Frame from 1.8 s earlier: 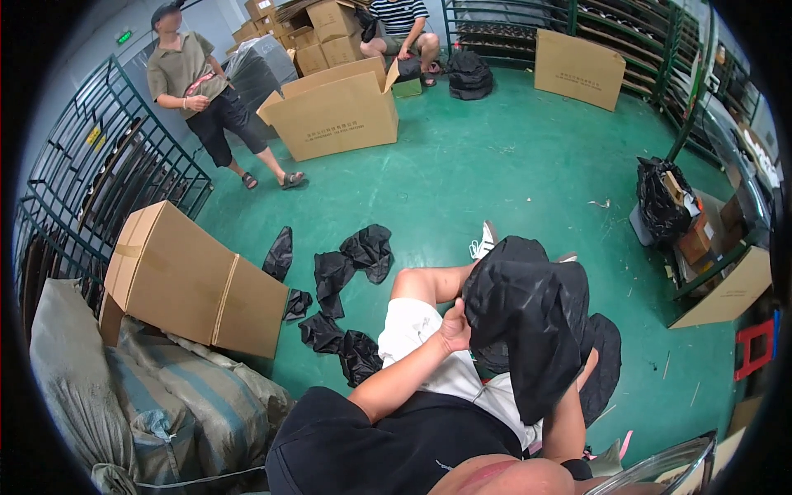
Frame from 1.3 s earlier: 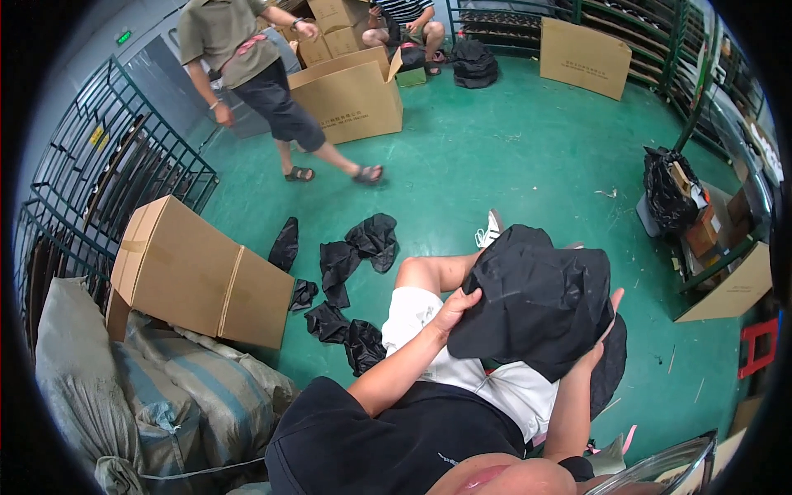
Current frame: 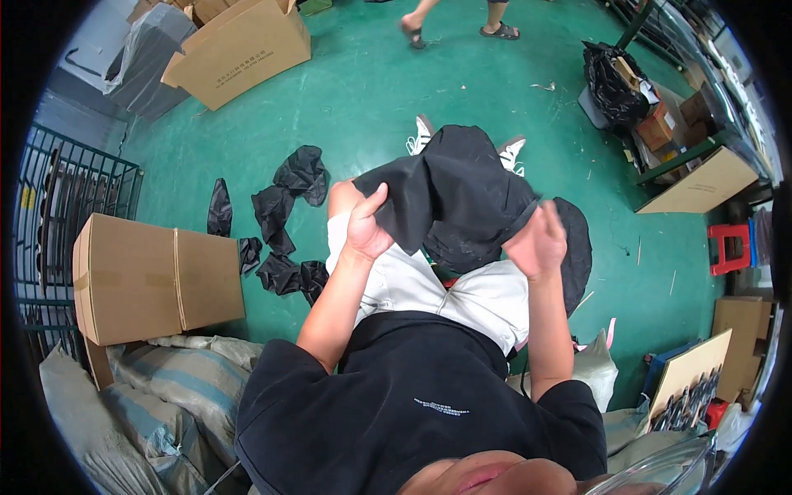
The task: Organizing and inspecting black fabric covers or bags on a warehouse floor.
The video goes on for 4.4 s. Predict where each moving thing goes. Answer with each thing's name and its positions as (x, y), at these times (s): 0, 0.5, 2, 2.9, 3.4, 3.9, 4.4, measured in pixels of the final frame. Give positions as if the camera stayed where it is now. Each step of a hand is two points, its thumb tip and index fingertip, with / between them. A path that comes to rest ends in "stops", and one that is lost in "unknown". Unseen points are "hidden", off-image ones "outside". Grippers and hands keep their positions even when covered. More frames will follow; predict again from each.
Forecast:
black fabric cover: (448, 202) (434, 217) (463, 143) (470, 107) (462, 179) stops
left hand: (383, 185)/(401, 172) (389, 199)/(403, 187) (399, 109)/(420, 108) (424, 91)/(428, 96) (423, 189)/(421, 195) (425, 204)/(422, 208) (440, 214)/(439, 220)
right hand: (549, 200)/(520, 179) (501, 214)/(501, 191) (537, 149)/(521, 139) (515, 109)/(518, 105) (506, 195)/(505, 192) (497, 216)/(500, 216) (492, 216)/(490, 221)

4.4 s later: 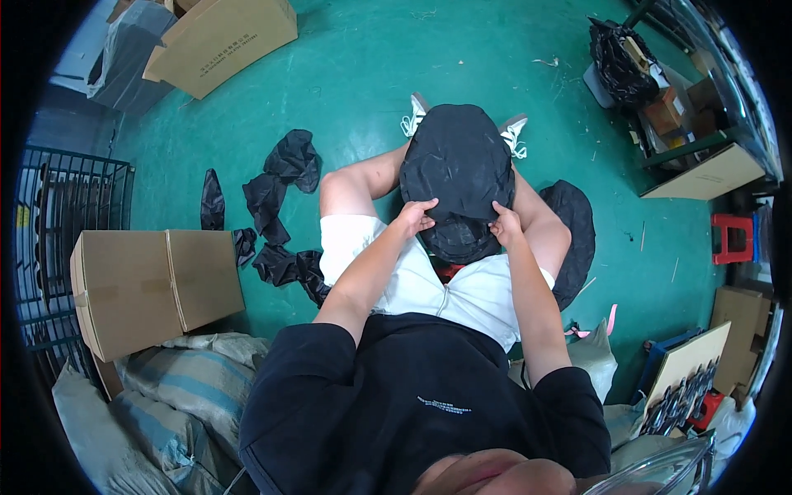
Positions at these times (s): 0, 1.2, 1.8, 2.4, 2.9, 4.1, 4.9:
left hand: (437, 200)/(436, 205) (443, 221)/(437, 233) (441, 217)/(440, 223) (443, 225)/(439, 230) (437, 226)/(437, 230) (448, 217)/(441, 218) (460, 178)/(446, 151)
right hand: (492, 201)/(489, 205) (492, 213)/(494, 221) (489, 208)/(485, 217) (488, 208)/(486, 216) (497, 221)/(491, 223) (489, 221)/(484, 227) (485, 240)/(487, 246)

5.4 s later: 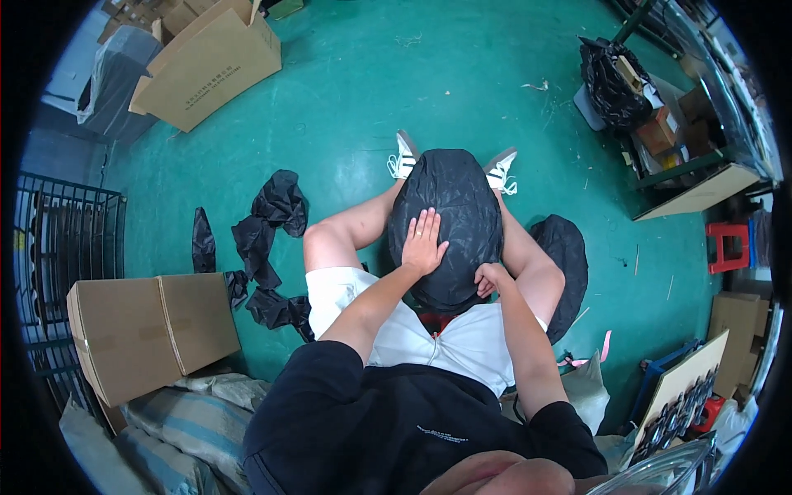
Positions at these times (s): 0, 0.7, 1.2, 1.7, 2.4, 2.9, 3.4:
black fabric cover: (301, 317) (301, 317) (301, 317) (329, 321) (336, 319) (338, 319) (333, 324)
left hand: (446, 243)/(436, 214) (436, 293)/(441, 256) (361, 256)/(358, 248) (331, 318)/(322, 318) (314, 316)/(312, 329) (316, 324)/(318, 328) (312, 340)/(313, 344)
right hand: (477, 279)/(478, 284) (475, 261)/(485, 247) (471, 267)/(477, 257) (472, 268)/(477, 261) (477, 276)/(481, 268) unknown

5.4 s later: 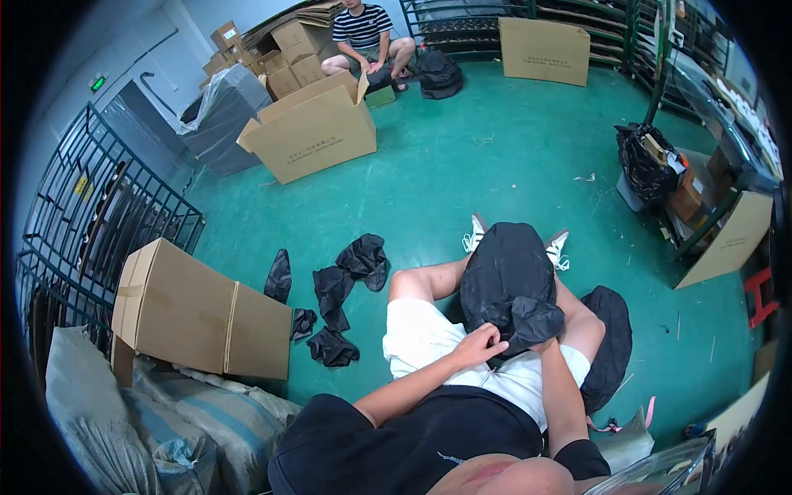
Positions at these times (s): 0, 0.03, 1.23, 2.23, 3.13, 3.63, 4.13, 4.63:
black fabric cover: (522, 324) (522, 324) (515, 327) (506, 322) (505, 331) (504, 330) (499, 323) (495, 324)
left hand: (503, 348)/(492, 344) (504, 347)/(492, 343) (490, 319)/(480, 329) (486, 313)/(490, 316) (485, 337)/(489, 330) (483, 333)/(488, 325) (477, 326)/(481, 316) (476, 306)/(482, 299)
right hand: (524, 310)/(513, 304) (525, 311)/(514, 305) (520, 312)/(509, 304) (516, 317)/(500, 322) (507, 325)/(498, 323) (508, 320)/(498, 319) (544, 296)/(524, 297) (515, 315)/(522, 321)

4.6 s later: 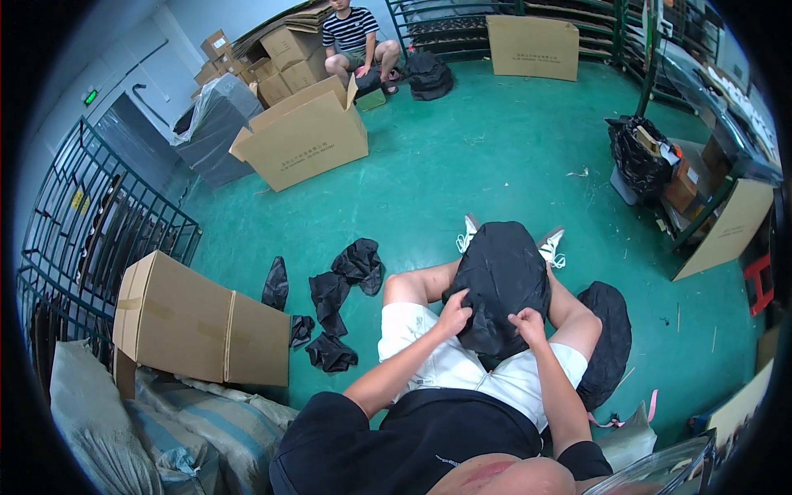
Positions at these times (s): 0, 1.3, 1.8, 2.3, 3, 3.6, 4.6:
black fabric cover: (490, 324) (472, 307) (486, 320) (491, 290) (491, 306) (506, 346) (513, 296)
left hand: (469, 307)/(475, 300) (438, 269)/(441, 260) (442, 255)/(445, 250) (454, 230)/(454, 232) (452, 214)/(451, 223) (491, 331)/(494, 336) (464, 302)/(492, 298)
right hand: (510, 315)/(517, 320) (502, 335)/(509, 336) (514, 334)/(516, 339) (535, 315)/(532, 319) (542, 304)/(521, 306) (543, 313)/(525, 308) (547, 303)/(532, 283)

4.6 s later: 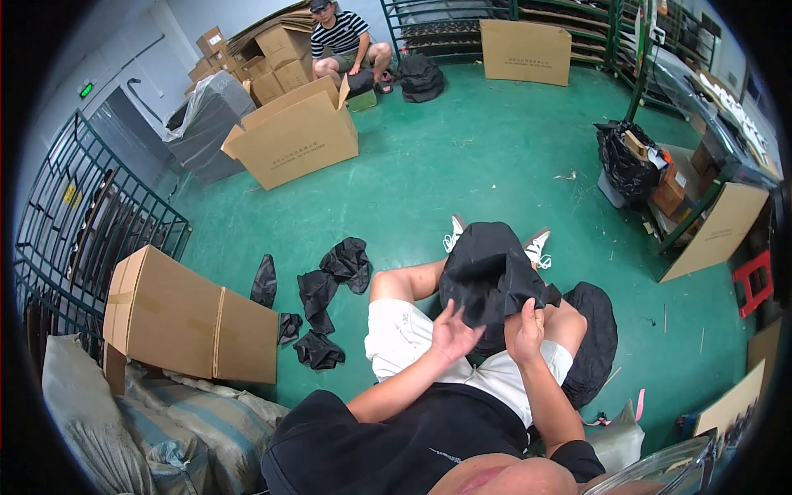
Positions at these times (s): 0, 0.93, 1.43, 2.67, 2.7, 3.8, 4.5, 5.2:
black fabric cover: (497, 292) (430, 260) (449, 316) (453, 338) (453, 338) (466, 333) (476, 329) (477, 318)
left hand: (450, 299)/(477, 295) (413, 262)/(418, 263) (447, 307)/(439, 310) (445, 292)/(447, 305) (447, 293)/(448, 306) (453, 285)/(457, 297) (449, 271)/(458, 268) (436, 262)/(455, 261)
right hand: (531, 298)/(516, 279) (464, 343)/(461, 353) (481, 319)/(491, 291) (503, 329)/(485, 318) (506, 328)/(485, 318) (512, 324)/(483, 321) (521, 322)/(495, 310) (532, 325)/(512, 300)

